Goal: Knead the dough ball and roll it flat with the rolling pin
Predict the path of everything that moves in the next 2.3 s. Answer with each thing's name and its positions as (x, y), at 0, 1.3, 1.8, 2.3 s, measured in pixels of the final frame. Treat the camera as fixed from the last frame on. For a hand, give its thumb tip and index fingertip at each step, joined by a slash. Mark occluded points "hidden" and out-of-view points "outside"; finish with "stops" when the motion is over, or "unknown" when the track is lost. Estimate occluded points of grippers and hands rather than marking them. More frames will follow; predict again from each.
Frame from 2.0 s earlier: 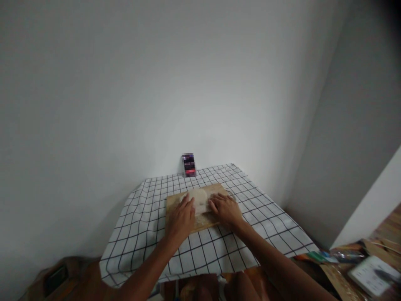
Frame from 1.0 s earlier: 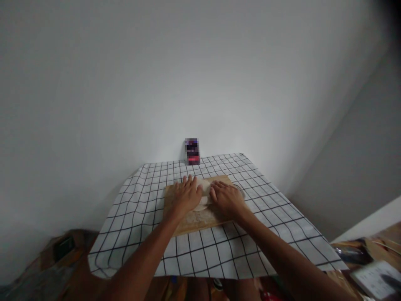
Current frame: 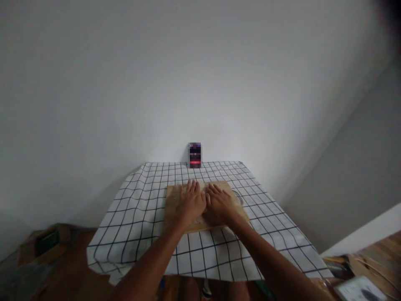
wooden rolling pin: (206, 201) (210, 210) (206, 195) (203, 193)
left hand: (203, 193)/(200, 184) (208, 193)/(205, 184) (206, 182)/(202, 178) (204, 176)/(203, 178)

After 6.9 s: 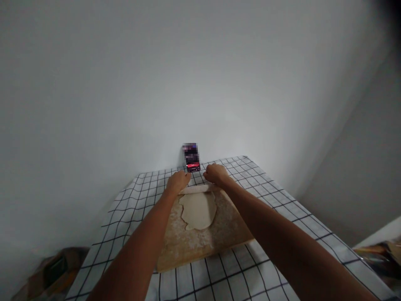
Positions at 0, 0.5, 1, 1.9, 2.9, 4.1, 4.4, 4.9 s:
wooden rolling pin: (197, 189) (199, 193) (200, 208) (199, 195) (202, 197) (210, 254) (210, 252) (207, 253)
flattened pale dough: (199, 209) (199, 209) (199, 209) (199, 209) (199, 209) (207, 202) (202, 201) (207, 216)
left hand: (189, 174)/(186, 181) (187, 181)/(186, 185) (189, 206)/(190, 198) (190, 186)/(188, 189) (190, 190)/(188, 182) (218, 208)/(200, 194) (213, 211)/(208, 204) (193, 236)/(213, 231)

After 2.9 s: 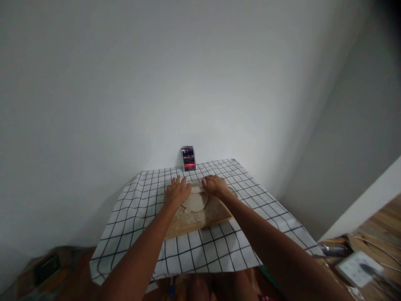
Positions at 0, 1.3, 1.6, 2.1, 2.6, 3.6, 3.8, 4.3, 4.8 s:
wooden rolling pin: (197, 190) (203, 227) (202, 226) (200, 227) (194, 206) (202, 198) (204, 205) (203, 207) (196, 194)
flattened pale dough: (196, 200) (201, 194) (197, 192) (201, 201) (197, 201) stops
left hand: (188, 184)/(186, 179) (209, 197)/(196, 187) (206, 199)/(202, 194) (190, 216)/(205, 213) (181, 190)/(186, 188) (192, 195)/(192, 188) (196, 207)/(194, 196) (197, 210)/(196, 199) (187, 187)/(186, 190)
right hand: (203, 179)/(206, 183) (209, 231)/(216, 213) (210, 230)/(218, 216) (211, 228)/(219, 217) (209, 205)/(215, 201) (212, 188)/(211, 191) (215, 197)/(214, 199) (212, 196)/(208, 196) (201, 177)/(202, 184)

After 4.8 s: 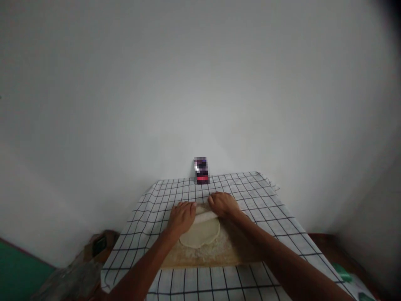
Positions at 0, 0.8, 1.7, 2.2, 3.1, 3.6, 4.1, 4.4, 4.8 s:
wooden rolling pin: (204, 217) (205, 226) (205, 207) (204, 208) (205, 240) (209, 209) (207, 207) (210, 218) (206, 245)
left hand: (194, 207)/(195, 209) (193, 221)/(196, 211) (195, 192)/(192, 200) (193, 196)/(193, 200) (193, 243)/(197, 225) (202, 197)/(201, 195) (198, 195)/(196, 194) (199, 211)/(198, 201) (193, 251)/(195, 230)
right hand: (210, 197)/(213, 204) (217, 217)/(218, 215) (213, 190)/(218, 197) (213, 194)/(215, 196) (217, 239)/(217, 227) (216, 192)/(221, 198) (215, 194)/(218, 198) (221, 217)/(221, 215) (220, 240)/(219, 237)

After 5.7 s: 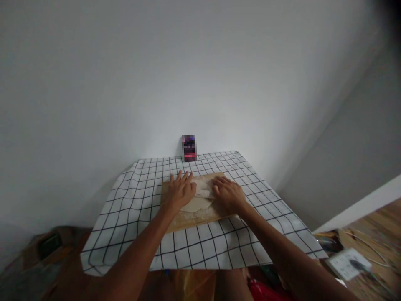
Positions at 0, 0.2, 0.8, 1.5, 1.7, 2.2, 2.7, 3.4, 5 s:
wooden rolling pin: (203, 193) (203, 196) (201, 209) (197, 197) (195, 192) (199, 197) (201, 207) (199, 206) (200, 202)
left hand: (192, 183)/(192, 175) (191, 190)/(193, 181) (193, 220)/(194, 200) (184, 197)/(184, 188) (180, 190)/(180, 183) (187, 196)/(188, 186) (194, 213)/(194, 201) (193, 216)/(193, 202) (188, 205)/(189, 199)
right hand: (215, 185)/(213, 185) (214, 190)/(212, 188) (211, 212)/(212, 200) (207, 187)/(205, 180) (202, 176)/(200, 174) (210, 185)/(206, 184) (213, 203)/(210, 195) (209, 189)/(206, 189) (211, 191)/(208, 188)

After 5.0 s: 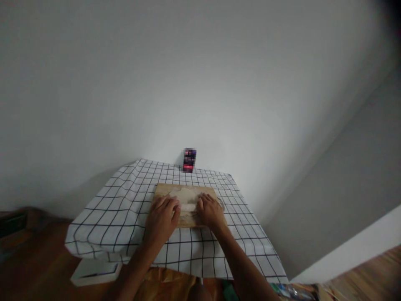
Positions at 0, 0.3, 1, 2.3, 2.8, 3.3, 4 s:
wooden rolling pin: (189, 207) (188, 200) (186, 196) (187, 193) (186, 193) (189, 203) (188, 192)
left hand: (179, 205)/(180, 201) (180, 190)/(179, 191) (179, 189)/(177, 187) (181, 184)/(178, 186) (180, 185)/(176, 183) (183, 199)/(182, 190) (182, 187)/(180, 187)

